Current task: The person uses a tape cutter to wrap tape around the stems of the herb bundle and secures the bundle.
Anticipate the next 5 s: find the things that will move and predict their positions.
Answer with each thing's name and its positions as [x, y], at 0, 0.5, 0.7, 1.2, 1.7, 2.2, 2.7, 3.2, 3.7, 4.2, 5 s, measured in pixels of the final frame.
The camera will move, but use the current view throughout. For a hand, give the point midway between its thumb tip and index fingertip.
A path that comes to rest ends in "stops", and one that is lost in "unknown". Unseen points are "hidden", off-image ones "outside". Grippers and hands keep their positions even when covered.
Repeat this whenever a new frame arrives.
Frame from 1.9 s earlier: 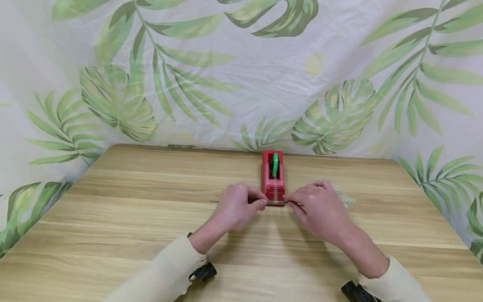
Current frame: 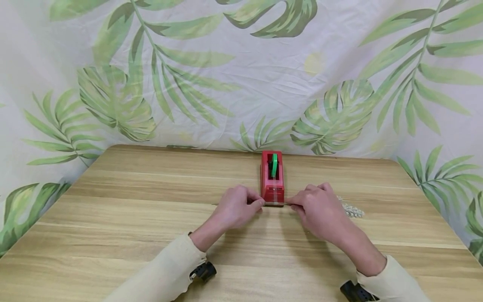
left hand: [254, 204] [255, 200] [255, 200] [254, 199] [255, 197] [256, 195] [256, 196] [256, 195] [256, 196] [256, 191] [264, 186]
right hand: [280, 204] [280, 202] [280, 201] [280, 201] [278, 197] [281, 199] [280, 199] [270, 198] [268, 197] stops

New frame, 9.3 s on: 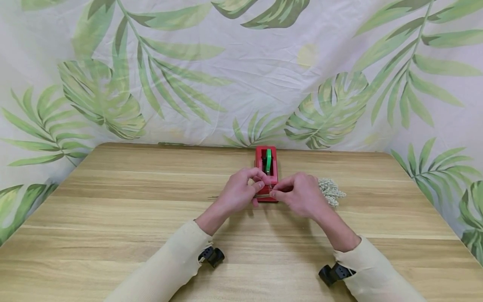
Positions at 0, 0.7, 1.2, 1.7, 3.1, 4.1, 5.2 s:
dried herb bundle: [272, 195] [272, 195] [272, 195] [272, 195] [286, 179] stops
right hand: [263, 193] [262, 193] [262, 193] [262, 193] [270, 182] stops

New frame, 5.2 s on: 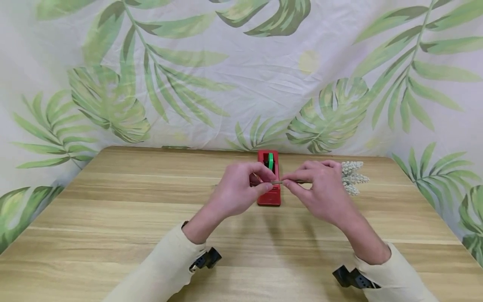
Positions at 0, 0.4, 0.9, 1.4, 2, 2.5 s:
dried herb bundle: [290, 181] [290, 183] [287, 190] [290, 211] [293, 220] [293, 224]
left hand: [265, 184] [259, 183] [249, 190] [248, 213] [237, 223] [237, 224]
right hand: [274, 182] [278, 180] [309, 186] [316, 209] [314, 215] [315, 216]

